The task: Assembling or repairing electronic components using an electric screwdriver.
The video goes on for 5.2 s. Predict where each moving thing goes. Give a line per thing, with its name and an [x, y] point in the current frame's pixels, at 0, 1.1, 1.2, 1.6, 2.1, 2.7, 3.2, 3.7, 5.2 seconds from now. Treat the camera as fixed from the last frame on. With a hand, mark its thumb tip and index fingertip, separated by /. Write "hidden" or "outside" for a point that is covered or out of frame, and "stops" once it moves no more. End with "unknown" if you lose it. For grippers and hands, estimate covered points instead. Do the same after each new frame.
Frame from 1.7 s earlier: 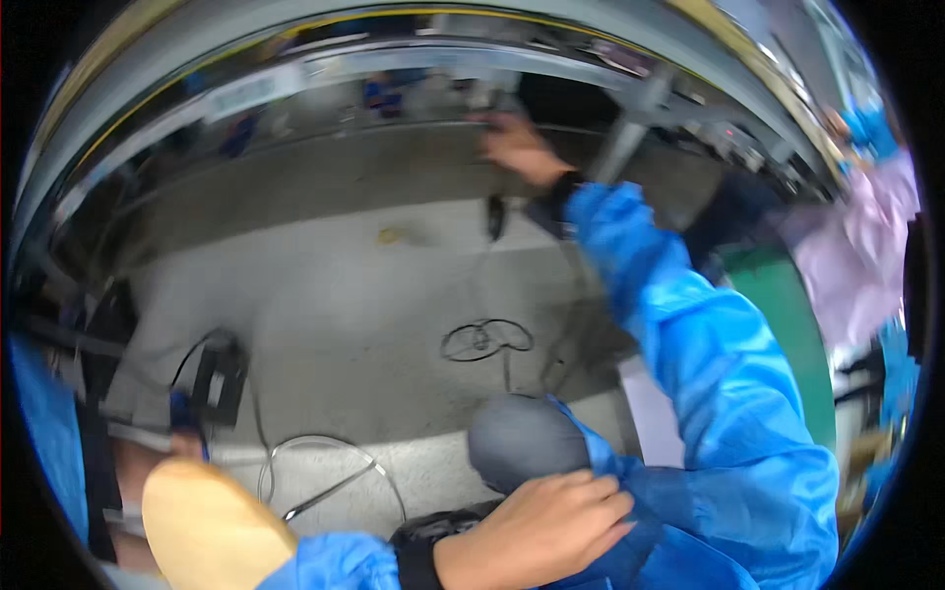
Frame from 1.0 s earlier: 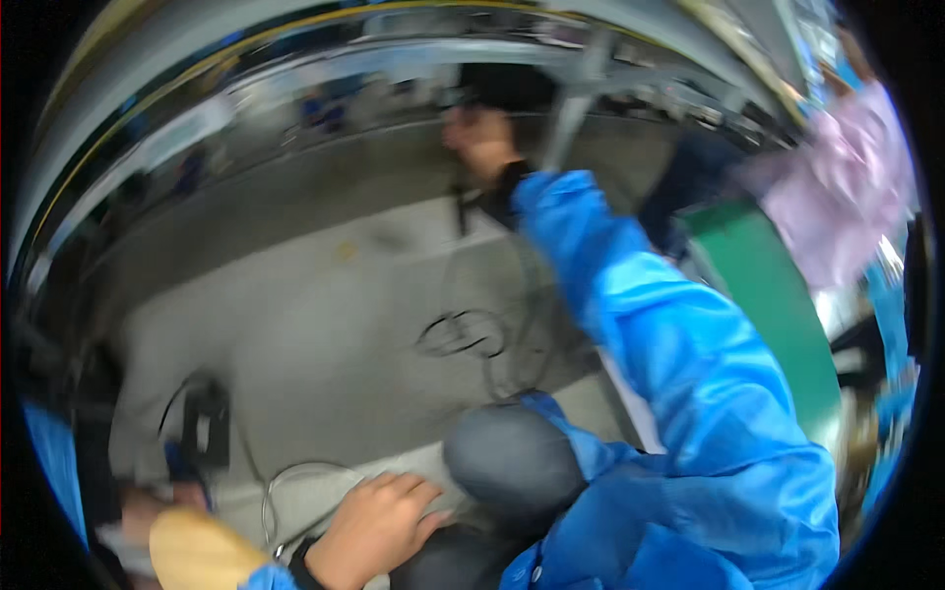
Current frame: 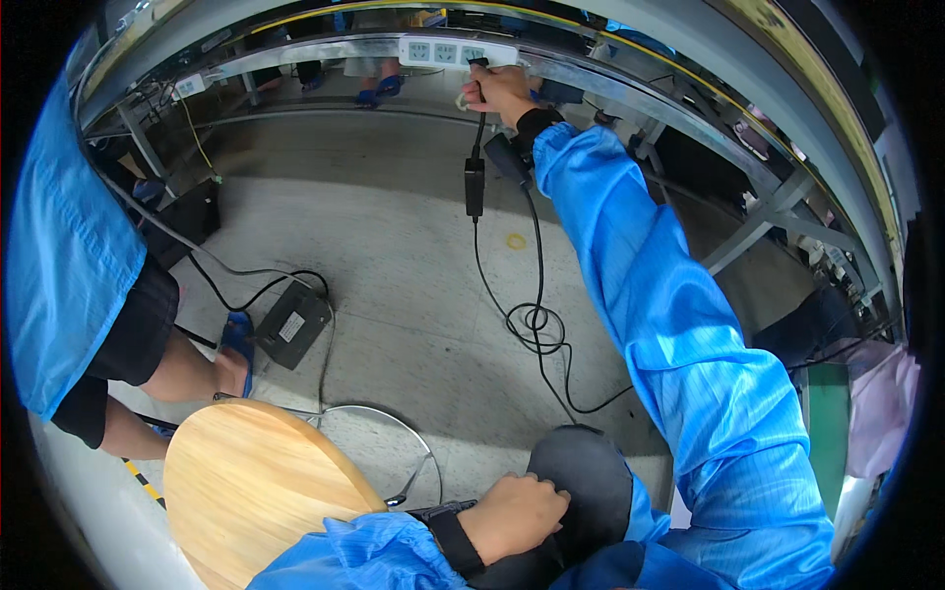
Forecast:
black power adapter with plug and cord: [474, 183] [465, 185] [465, 187] [447, 188] [450, 182] [465, 171] hidden hidden hidden
left hand: [557, 527]/[555, 503] [550, 527]/[550, 505] [551, 526]/[551, 503] [552, 530]/[552, 501] [551, 526]/[550, 500] [547, 525]/[546, 498] [513, 500]/[508, 476] outside unknown
right hand: [470, 66]/[467, 80] [461, 69]/[453, 83] [461, 67]/[452, 81] [454, 60]/[446, 68] [457, 65]/[446, 78] [460, 55]/[451, 63] [493, 252]/[486, 243] [870, 162]/[871, 165] unknown

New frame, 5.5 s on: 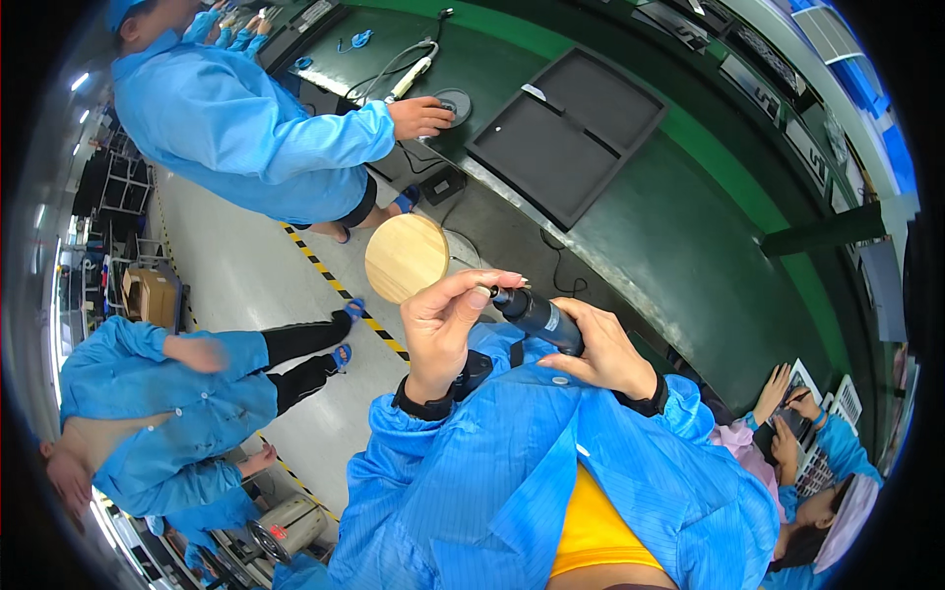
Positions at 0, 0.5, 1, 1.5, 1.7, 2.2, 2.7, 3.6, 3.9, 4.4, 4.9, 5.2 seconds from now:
dark electric screwdriver: [542, 320] [562, 280] [578, 205] [569, 176] [568, 170] [576, 163] [574, 166] [589, 160] [596, 171] [606, 188] [599, 199] [600, 197]
left hand: [483, 292]/[498, 274] [511, 224]/[522, 222] [538, 147]/[544, 153] [549, 128]/[554, 131] [553, 115]/[558, 118] [562, 89]/[569, 85] [563, 91]/[570, 88] [579, 141]/[598, 124] [580, 149]/[598, 132] [551, 188]/[552, 188] [544, 151]/[542, 151] [549, 144]/[546, 142]
right hand: [542, 363]/[553, 304] [563, 325]/[577, 275] [567, 236]/[593, 213] [553, 199]/[583, 192] [553, 193]/[582, 184] [555, 186]/[588, 163] [550, 189]/[586, 167] [566, 187]/[585, 168] [572, 193]/[589, 183] [587, 203]/[603, 203] [583, 210]/[604, 217] [585, 207]/[605, 217]

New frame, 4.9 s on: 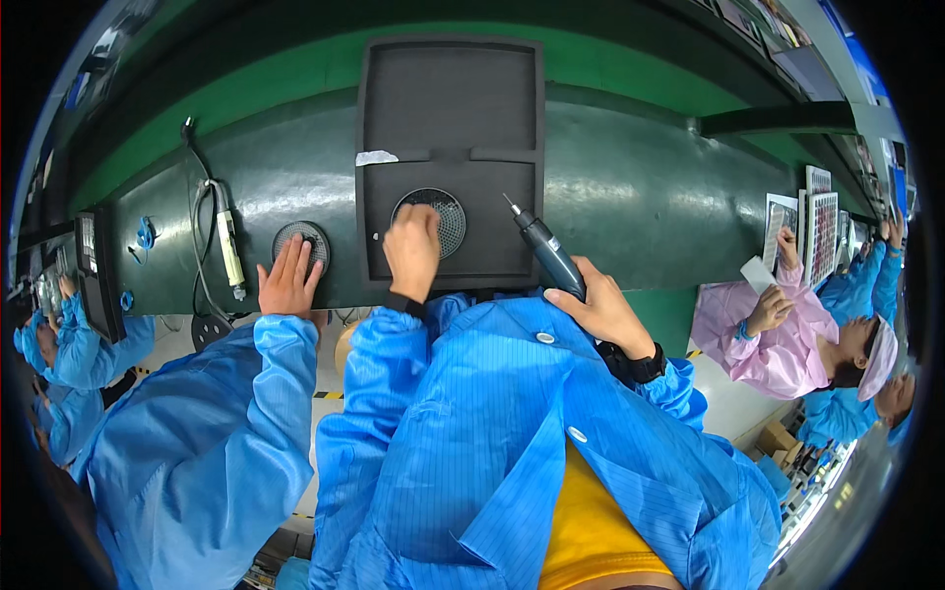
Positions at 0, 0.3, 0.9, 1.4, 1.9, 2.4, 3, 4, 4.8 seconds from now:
dark electric screwdriver: [551, 255] [554, 257] [548, 263] [542, 287] [545, 308] [540, 310] [544, 308] [544, 300] [539, 271]
left hand: [436, 218]/[433, 219] [430, 199]/[424, 198] [427, 206]/[422, 205] [437, 217]/[441, 220] [437, 234]/[434, 222] [440, 243]/[444, 212] [443, 245]/[451, 214] [444, 235]/[459, 215] [452, 216]/[466, 209]
right hand: [551, 293]/[564, 262] [554, 294]/[568, 266] [548, 303]/[562, 271] [546, 343]/[559, 287] [549, 365]/[561, 298] [549, 370]/[562, 301] [546, 368]/[559, 298] [545, 360]/[555, 294] [545, 325]/[553, 275]

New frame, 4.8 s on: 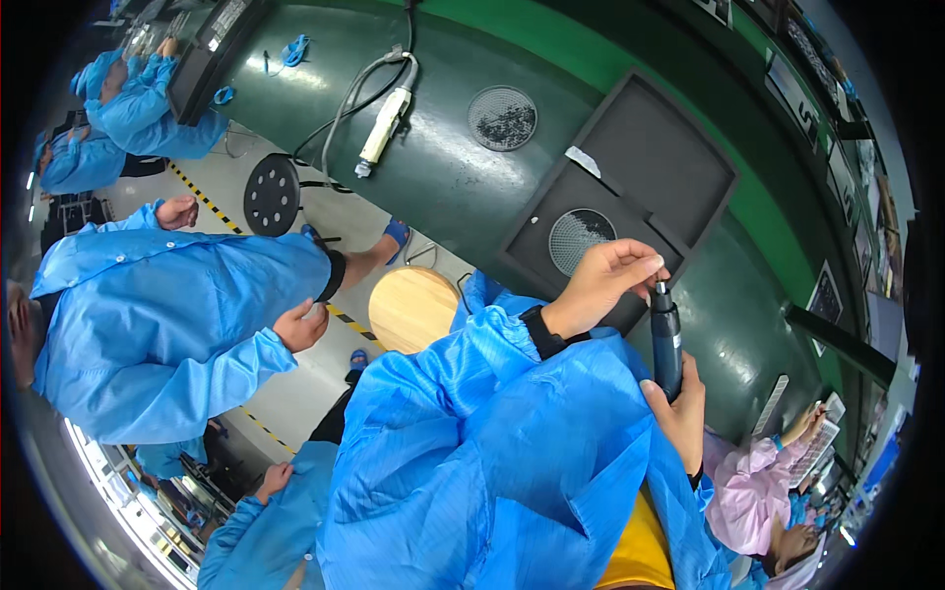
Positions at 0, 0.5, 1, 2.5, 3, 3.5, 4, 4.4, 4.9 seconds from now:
dark electric screwdriver: [666, 342] [654, 341] [626, 354] [636, 349] [635, 345] [637, 344] [635, 338] [635, 351] [691, 382]
left hand: [654, 262]/[662, 264] [636, 269]/[645, 268] [604, 292]/[611, 292] [610, 274]/[615, 282] [608, 269]/[614, 281] [609, 265]/[614, 277] [592, 249]/[588, 249] [613, 333]/[640, 318] [661, 367]/[664, 341]
right hand: [647, 385]/[670, 351] [637, 381]/[664, 350] [616, 391]/[644, 359] [627, 387]/[644, 357] [628, 384]/[643, 354] [628, 384]/[645, 354] [626, 372]/[640, 349] [626, 373]/[641, 339] [651, 394]/[685, 351]

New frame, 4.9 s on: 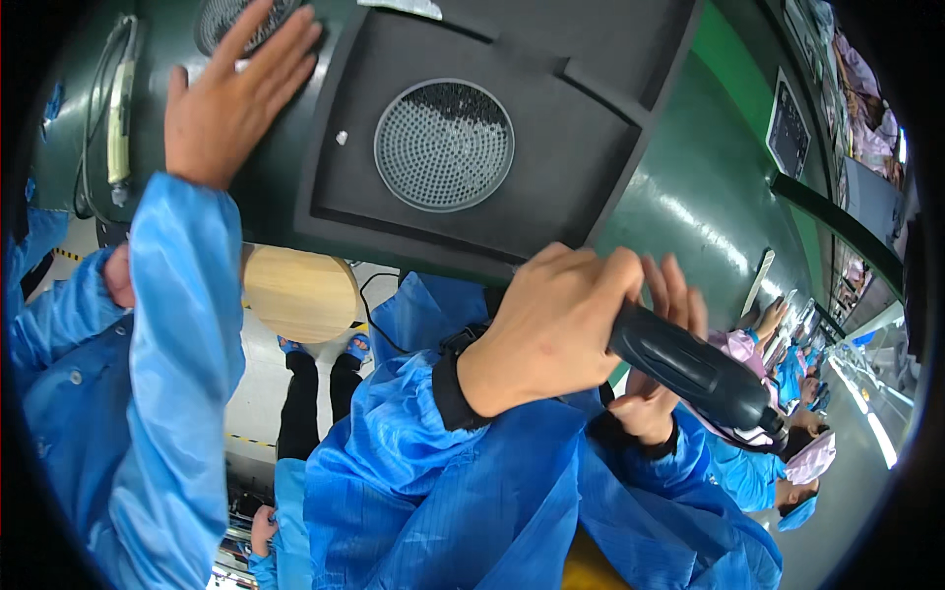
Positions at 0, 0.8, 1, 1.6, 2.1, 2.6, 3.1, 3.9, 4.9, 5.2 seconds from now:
dark electric screwdriver: [682, 363] [606, 210] [578, 208] [573, 215] [581, 202] [584, 207] [634, 234] [633, 202] [687, 311] [659, 268]
left hand: [624, 334]/[622, 296] [442, 215]/[363, 153] [449, 211]/[361, 153] [456, 209]/[372, 154] [459, 205]/[377, 149] [463, 209]/[386, 155] [461, 220]/[389, 166] [473, 213]/[459, 199] [409, 174]/[405, 142] [528, 253]/[519, 248]
right hand: [617, 406]/[666, 312] [699, 246]/[659, 179] [660, 250]/[629, 179] [638, 260]/[616, 192] [663, 244]/[626, 174] [661, 245]/[628, 181] [733, 267]/[720, 216] [745, 199]/[723, 177] [727, 304]/[716, 300] [681, 282]/[666, 262]

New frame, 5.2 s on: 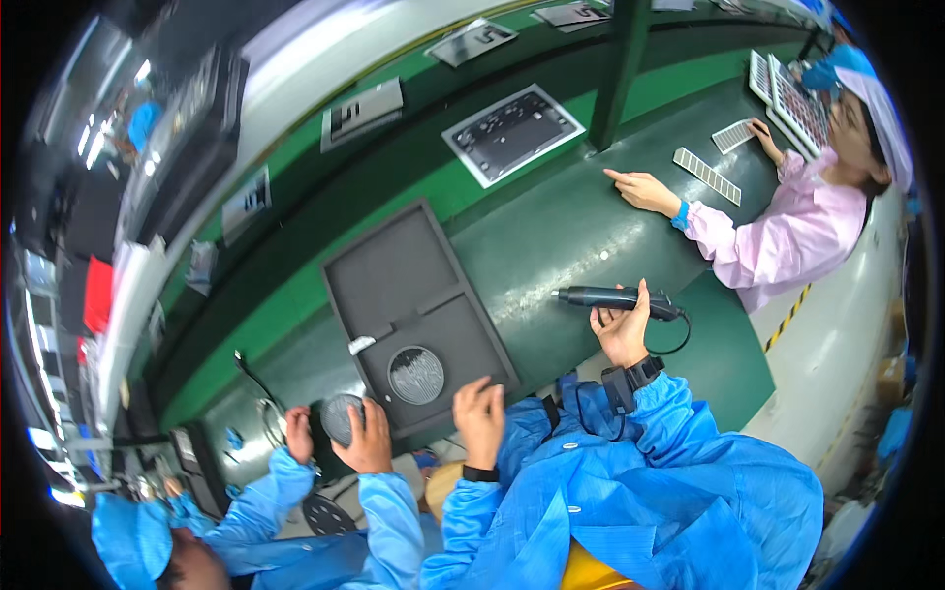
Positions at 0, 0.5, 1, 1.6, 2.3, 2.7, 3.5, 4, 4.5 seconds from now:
dark electric screwdriver: [616, 299] [630, 281] [693, 296] [706, 272] [682, 260] [680, 255] [704, 246] [705, 292] [687, 315]
dark tablet housing with white sheet: [512, 133] [512, 133] [506, 152] [508, 150] [493, 159] [493, 166] [549, 256] [539, 268] [539, 268]
left hand: [497, 391]/[494, 393] [507, 256]/[506, 254] [477, 195]/[466, 206] [486, 192]/[470, 202] [471, 200]/[469, 202] [479, 209]/[482, 205] [551, 311]/[541, 317] [558, 352]/[545, 348] [433, 383]/[426, 370]
right hand: [640, 281]/[619, 289] [653, 279]/[632, 283] [717, 296]/[702, 299] [730, 271]/[716, 274] [703, 253]/[690, 260] [707, 247]/[693, 255] [727, 238]/[716, 245] [711, 280]/[708, 281] [684, 309]/[690, 305]

